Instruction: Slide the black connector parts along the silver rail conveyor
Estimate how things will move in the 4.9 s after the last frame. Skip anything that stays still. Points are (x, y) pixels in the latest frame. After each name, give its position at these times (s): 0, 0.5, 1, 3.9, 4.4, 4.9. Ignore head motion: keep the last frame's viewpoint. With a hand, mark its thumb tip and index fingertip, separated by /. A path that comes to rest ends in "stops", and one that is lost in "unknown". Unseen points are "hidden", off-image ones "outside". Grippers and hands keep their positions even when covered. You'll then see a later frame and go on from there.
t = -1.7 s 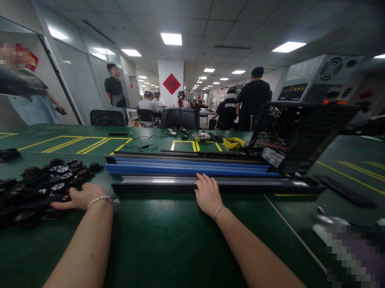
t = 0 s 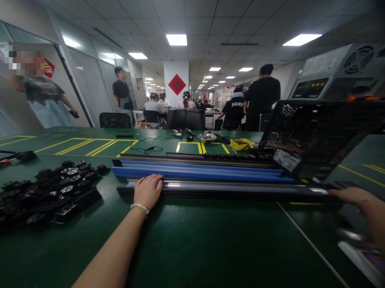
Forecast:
small black connector part: hidden hidden hidden (300, 183) (295, 184) (290, 184)
right hand: (326, 187)/(333, 193) (322, 189)/(329, 194) (317, 187)/(324, 191) (288, 185)/(299, 189) unknown

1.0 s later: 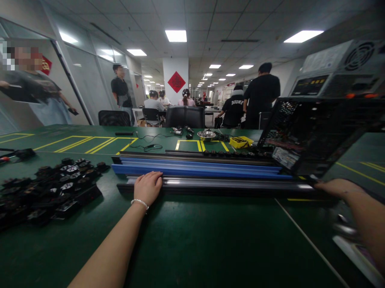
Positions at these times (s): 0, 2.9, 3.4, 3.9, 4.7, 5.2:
small black connector part: hidden (298, 180) (293, 180) (288, 181) (282, 183) (279, 183)
right hand: (315, 183)/(321, 187) (286, 182)/(297, 186) unknown

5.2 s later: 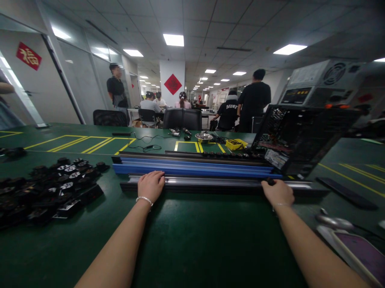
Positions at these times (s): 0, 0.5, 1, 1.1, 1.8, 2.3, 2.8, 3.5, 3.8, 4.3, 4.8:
small black connector part: (271, 182) (270, 182) (266, 182) (265, 182) (259, 182) (257, 182) (253, 182) (249, 181) (247, 181) (245, 181) (243, 181)
right hand: (263, 180)/(270, 182) (263, 181)/(270, 182) (260, 181)/(265, 183) (259, 181)/(265, 183) (253, 181)/(259, 183) (251, 181)/(256, 183) (247, 181)/(252, 183) (243, 181)/(249, 184) (242, 181)/(248, 183) (241, 181)/(246, 183) (239, 181)/(244, 183)

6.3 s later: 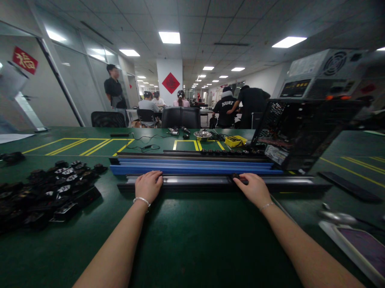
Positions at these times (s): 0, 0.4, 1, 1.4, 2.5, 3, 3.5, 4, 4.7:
small black connector part: (236, 178) (235, 178) (231, 179) (229, 178) (224, 179) (222, 179) (219, 178) (217, 178) (214, 178)
right hand: (235, 179)/(239, 179) (235, 179)/(237, 179) (234, 181)/(234, 179) (234, 181)/(233, 180) (232, 184)/(229, 180) (231, 185)/(227, 180) (228, 187)/(224, 180) (227, 189)/(222, 180) (224, 191)/(219, 180)

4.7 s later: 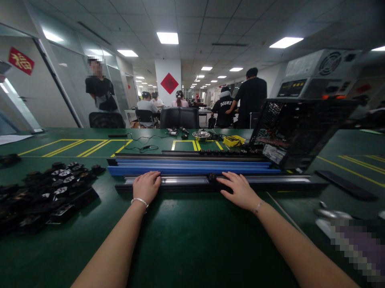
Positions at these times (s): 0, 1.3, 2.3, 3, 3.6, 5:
small black connector part: (212, 178) (208, 177) (204, 178) (198, 178) (195, 178) (188, 177)
left hand: (159, 177)/(161, 174) (159, 177)/(161, 174) (159, 177)/(161, 174) (159, 177)/(161, 174) (166, 179)/(165, 171) (190, 199)/(193, 179)
right hand: (222, 191)/(217, 180) (213, 180)/(214, 181) (209, 185)/(208, 181) (206, 188)/(203, 180) (202, 189)/(200, 180) (193, 194)/(193, 181)

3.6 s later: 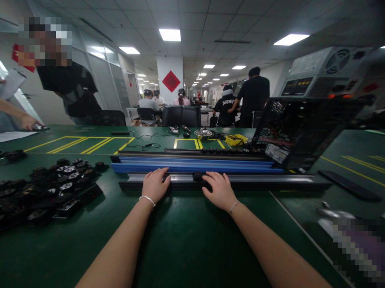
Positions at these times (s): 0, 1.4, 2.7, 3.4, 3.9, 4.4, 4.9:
small black connector part: (197, 176) (190, 175) (188, 176) (185, 176) (182, 175) (179, 175) (175, 174)
left hand: (169, 177)/(168, 168) (192, 197)/(196, 178) (188, 194)/(194, 178) (188, 188)/(191, 178) (187, 184)/(187, 178) (187, 185)/(185, 176) (185, 183)/(182, 176)
right hand: (204, 187)/(202, 178) (195, 192)/(195, 179) (199, 189)/(198, 179) (200, 189)/(198, 179) unknown

